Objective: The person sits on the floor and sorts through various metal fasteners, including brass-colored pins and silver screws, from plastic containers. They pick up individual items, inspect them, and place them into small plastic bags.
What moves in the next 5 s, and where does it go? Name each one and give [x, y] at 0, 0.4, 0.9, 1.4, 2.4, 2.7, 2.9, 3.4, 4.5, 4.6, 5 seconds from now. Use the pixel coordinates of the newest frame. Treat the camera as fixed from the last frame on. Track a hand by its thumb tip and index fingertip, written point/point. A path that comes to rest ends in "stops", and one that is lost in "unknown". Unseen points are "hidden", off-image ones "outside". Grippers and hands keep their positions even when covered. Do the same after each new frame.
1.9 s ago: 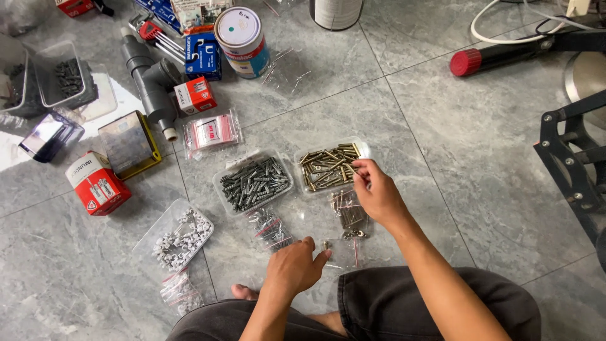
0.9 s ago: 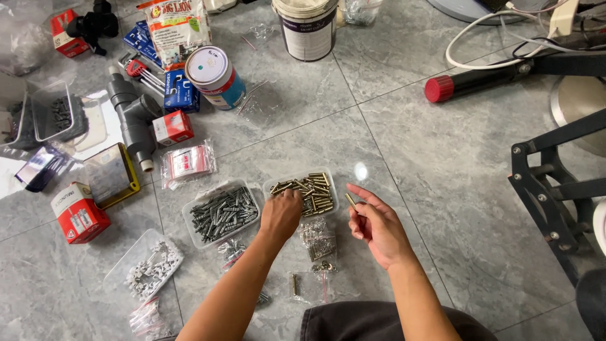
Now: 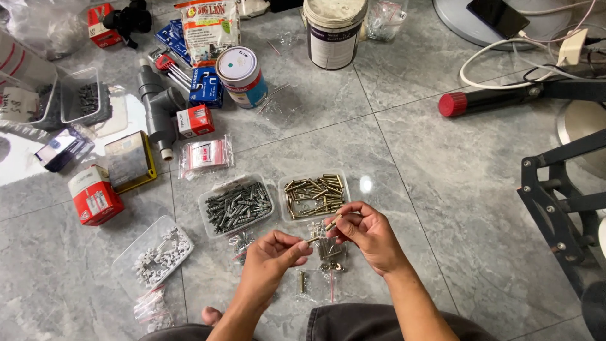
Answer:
brass anchor sleeve: [331, 224] [320, 223] [315, 242] [295, 235] [271, 213] [290, 222] [301, 226] [307, 230] [271, 206] [273, 207] [283, 213]
metal anchor bolt: [313, 240] [310, 231] [313, 243] [301, 234] [277, 210] [296, 220] [307, 225] [311, 230] [274, 206] [276, 207] [286, 212]
small metal washer: hidden hidden hidden hidden hidden [321, 209] [313, 218] [309, 228] [274, 206] [276, 207] [286, 212]
left hand: [306, 245]/[301, 245] [304, 235]/[308, 230] [318, 252]/[325, 240] [300, 237]/[303, 238] [277, 216]/[279, 208] [298, 226]/[298, 223] [308, 230]/[309, 225] [304, 233]/[313, 230] [270, 210]/[277, 201] [273, 209]/[279, 201] [283, 218]/[289, 211]
right hand: [338, 221]/[339, 216] [324, 226]/[326, 219] [314, 246]/[313, 241] [322, 210]/[318, 208] [313, 200]/[313, 204] [322, 213]/[322, 207] [319, 226]/[317, 218] [307, 232]/[310, 224] [292, 203]/[298, 200] [294, 203]/[297, 203] [303, 212]/[303, 206]

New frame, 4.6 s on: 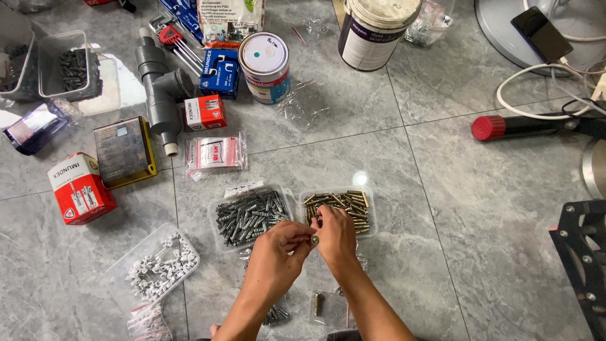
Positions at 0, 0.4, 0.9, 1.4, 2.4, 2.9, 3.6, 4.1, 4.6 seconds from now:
brass anchor sleeve: [311, 240] [324, 249] [359, 308] outside outside outside outside outside outside
metal anchor bolt: [314, 241] [328, 250] [364, 309] outside outside outside outside hidden hidden
small metal washer: [314, 241] [328, 250] [366, 309] outside hidden hidden hidden hidden hidden
small metal nut: hidden [336, 234] [369, 321] outside outside hidden hidden hidden hidden
left hand: [311, 243]/[318, 233] [324, 257]/[330, 247] [359, 312]/[365, 305] outside outside outside outside outside outside
right hand: [315, 220]/[320, 221] [336, 241]/[336, 234] [372, 330]/[378, 322] outside outside outside outside outside outside

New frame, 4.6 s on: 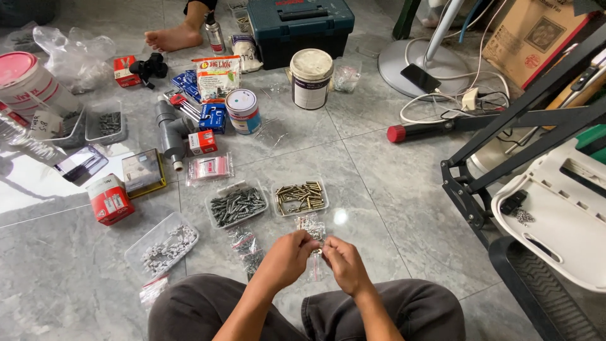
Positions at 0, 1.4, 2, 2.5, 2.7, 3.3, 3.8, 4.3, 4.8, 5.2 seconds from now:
left hand: [317, 242]/[307, 256] [313, 243]/[301, 259] [318, 248]/[307, 255] [316, 245]/[305, 259] [318, 247]/[306, 256] [320, 243]/[312, 262] [330, 246]/[314, 264] [323, 238]/[307, 262] [323, 246]/[307, 259] [325, 247]/[309, 259]
right hand: [324, 247]/[331, 261] [317, 254]/[314, 252] [321, 246]/[321, 261] [320, 249]/[314, 254] [322, 245]/[320, 258] [327, 248]/[323, 261] [334, 251]/[325, 256] [332, 244]/[326, 258] [328, 240]/[320, 261] [328, 242]/[323, 264]

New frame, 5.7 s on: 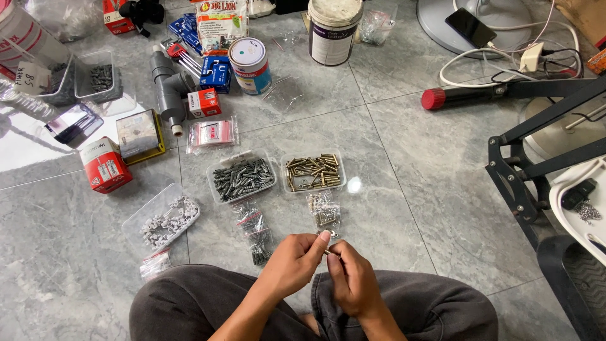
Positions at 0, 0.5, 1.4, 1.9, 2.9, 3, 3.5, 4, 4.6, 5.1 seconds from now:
left hand: [330, 234]/[305, 258] [331, 244]/[316, 257] [331, 248]/[307, 267] [328, 250]/[315, 260] [329, 242]/[316, 258] [333, 248]/[318, 258] [332, 244]/[312, 260] [327, 238]/[312, 254] [330, 241]/[309, 264] [330, 243]/[316, 256]
right hand: [331, 256]/[325, 259] [336, 242]/[332, 262] [338, 249]/[326, 257] [339, 236]/[330, 264] [337, 241]/[331, 267] [337, 239]/[333, 264] [340, 246]/[331, 256] [333, 247]/[328, 259] [337, 249]/[336, 260] [336, 244]/[333, 262]

